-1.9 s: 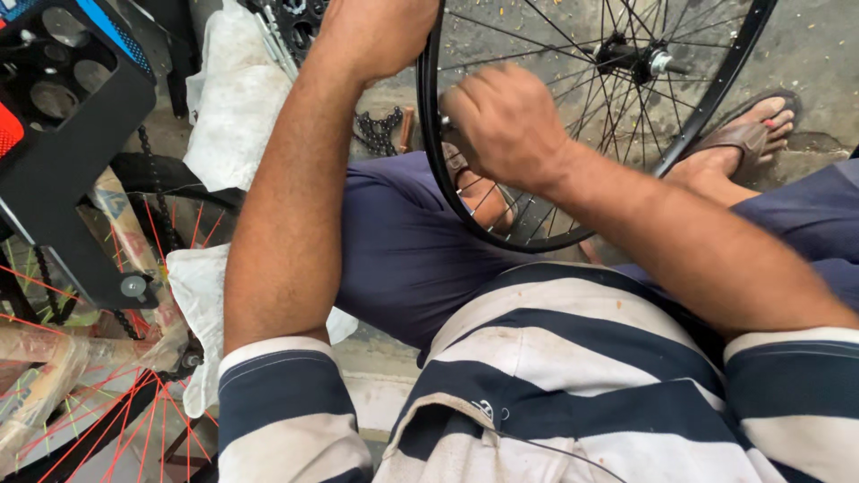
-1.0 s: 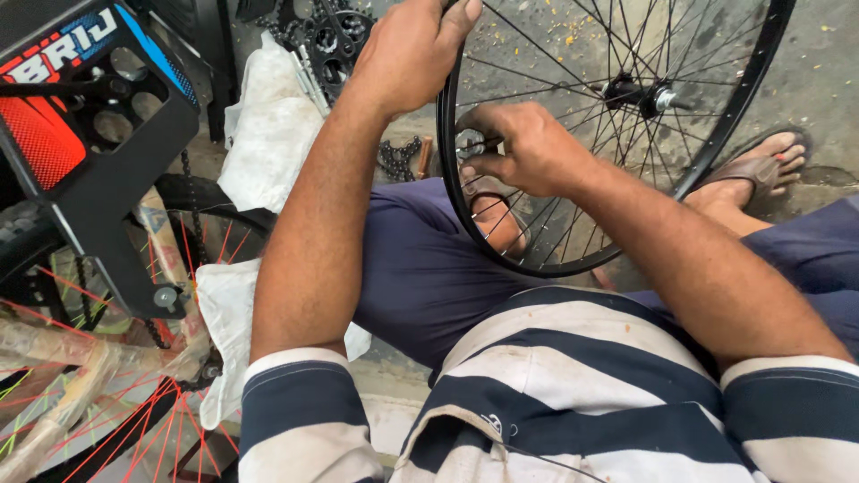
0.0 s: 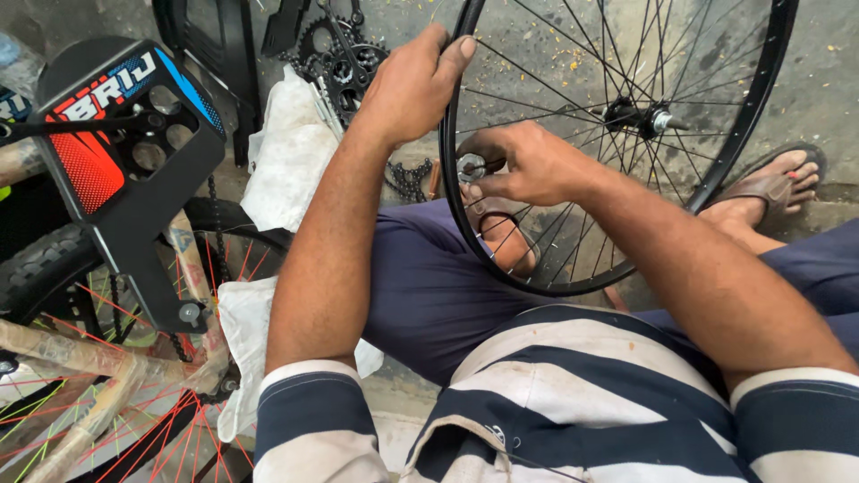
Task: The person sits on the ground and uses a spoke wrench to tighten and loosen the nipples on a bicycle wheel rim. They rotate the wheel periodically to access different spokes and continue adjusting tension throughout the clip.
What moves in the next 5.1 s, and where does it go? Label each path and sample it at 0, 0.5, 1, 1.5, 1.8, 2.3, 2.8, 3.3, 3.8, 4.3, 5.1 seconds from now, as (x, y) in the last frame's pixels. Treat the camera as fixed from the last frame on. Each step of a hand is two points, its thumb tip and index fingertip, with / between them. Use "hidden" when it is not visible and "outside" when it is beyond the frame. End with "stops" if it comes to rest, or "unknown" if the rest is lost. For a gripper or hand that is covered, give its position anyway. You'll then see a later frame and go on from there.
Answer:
small round metal spoke wrench: (470, 168) (470, 174) (470, 173) (472, 173) (476, 164) (495, 238) (482, 199) (474, 203) (474, 203) (473, 208) (478, 216)
left hand: (468, 44)/(441, 59) (468, 40)/(441, 57) (475, 39)/(449, 51) (476, 38)/(454, 42) (476, 35)/(462, 32) (461, 68)/(459, 70) (458, 68)/(455, 73) (473, 28)/(460, 21) (475, 23)/(459, 24) (475, 24)/(455, 16) (476, 32)/(463, 42)
right hand: (471, 187)/(463, 153) (472, 191)/(475, 168) (469, 185)/(472, 161) (477, 179)/(471, 154) (479, 186)/(469, 156) (512, 246)/(498, 238) (492, 212)/(487, 196) (479, 221)/(479, 197) (478, 215)/(461, 190) (484, 218)/(485, 191) (489, 221)/(487, 205)

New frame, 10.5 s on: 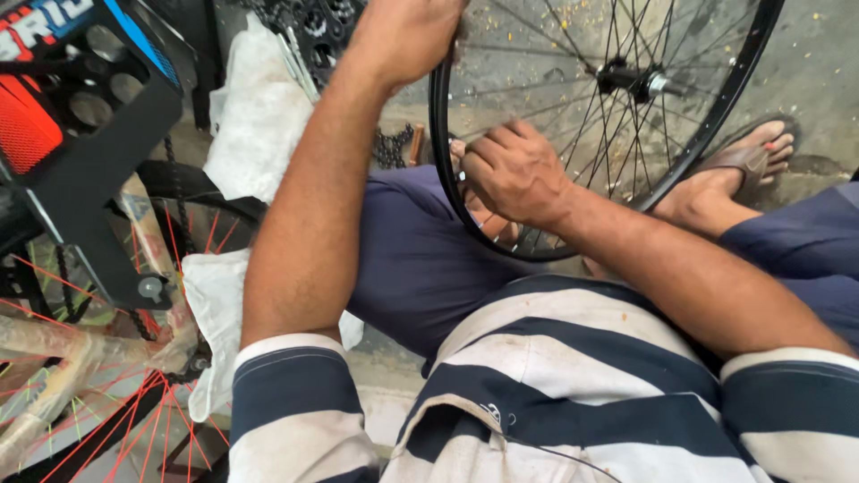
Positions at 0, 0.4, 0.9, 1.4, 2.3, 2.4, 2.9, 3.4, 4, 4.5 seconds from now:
small round metal spoke wrench: (462, 176) (469, 175) (457, 124) (458, 128) (459, 124) (458, 126) (458, 126) (454, 138) (460, 136) (466, 134)
left hand: outside/(454, 3) (468, 7)/outside outside/(424, 11) outside/(434, 14) outside outside outside outside outside outside
right hand: (467, 173)/(463, 155) (486, 189)/(478, 175) (468, 124)/(459, 112) (450, 154)/(439, 117) (457, 153)/(446, 133) (461, 144)/(457, 117) (462, 144)/(454, 122) (467, 142)/(468, 127) (460, 139)/(467, 132) (461, 157)/(460, 125)

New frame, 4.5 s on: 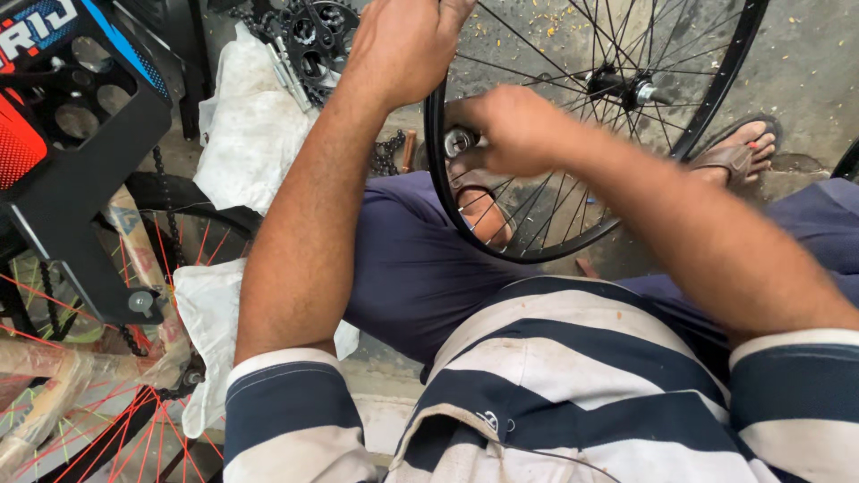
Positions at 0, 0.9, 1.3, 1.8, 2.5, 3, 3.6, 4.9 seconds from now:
small round metal spoke wrench: (459, 141) (457, 140) (460, 138) (455, 141) (465, 204) (487, 194) (457, 162) (454, 164)
right hand: (454, 163)/(452, 132) (452, 165)/(447, 126) (462, 152)/(456, 129) (458, 142)/(453, 129) (468, 211)/(469, 190) (487, 208)/(481, 195) (462, 167)/(457, 147) (458, 170)/(449, 139)

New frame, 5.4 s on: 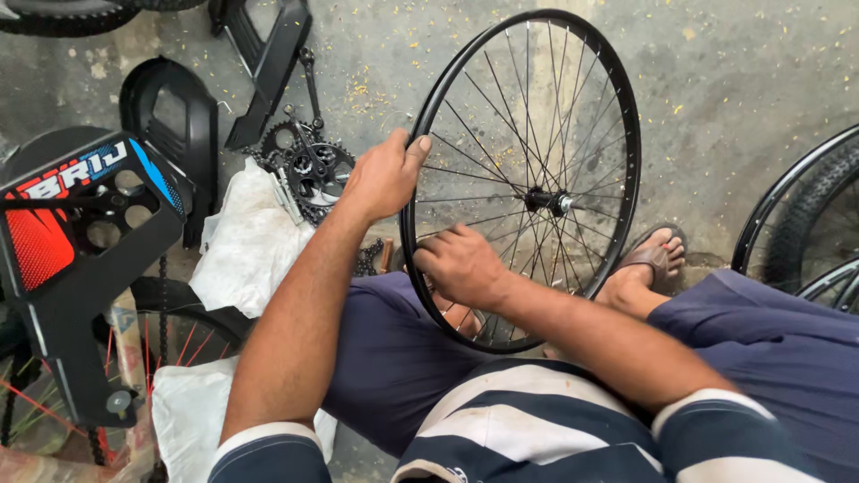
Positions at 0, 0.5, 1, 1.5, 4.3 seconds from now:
small round metal spoke wrench: (427, 272) (429, 274) (432, 276) hidden (430, 247)
left hand: (426, 139)/(405, 151) (425, 144)/(402, 153) (429, 153)/(421, 158) (425, 158)/(417, 163) (421, 149)/(410, 153)
right hand: (429, 280)/(428, 265) (430, 277)/(431, 260) (438, 289)/(427, 261) (431, 280)/(433, 273) (440, 263)/(437, 251)

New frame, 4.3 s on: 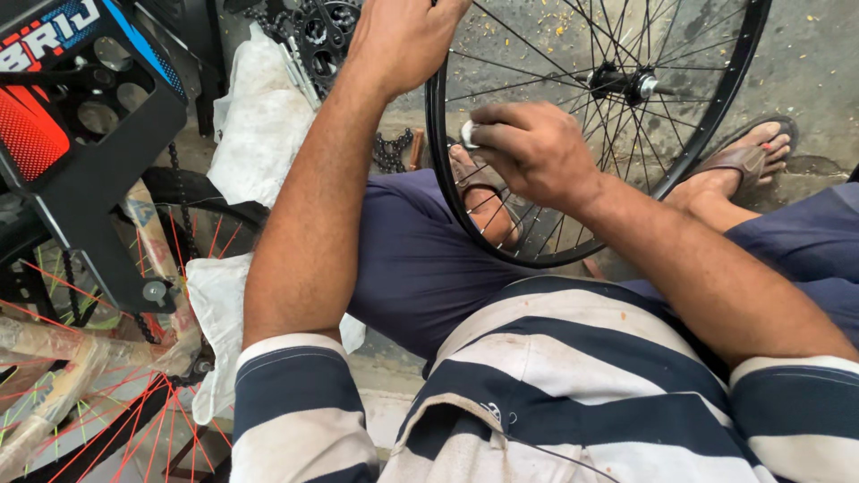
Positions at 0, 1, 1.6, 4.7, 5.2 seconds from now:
small round metal spoke wrench: (468, 134) (458, 146) (463, 136) (465, 157) (471, 151)
right hand: (479, 156)/(476, 139) (464, 156)/(453, 126) (469, 158)/(465, 129) (461, 158)/(465, 138) (469, 174)/(466, 142)

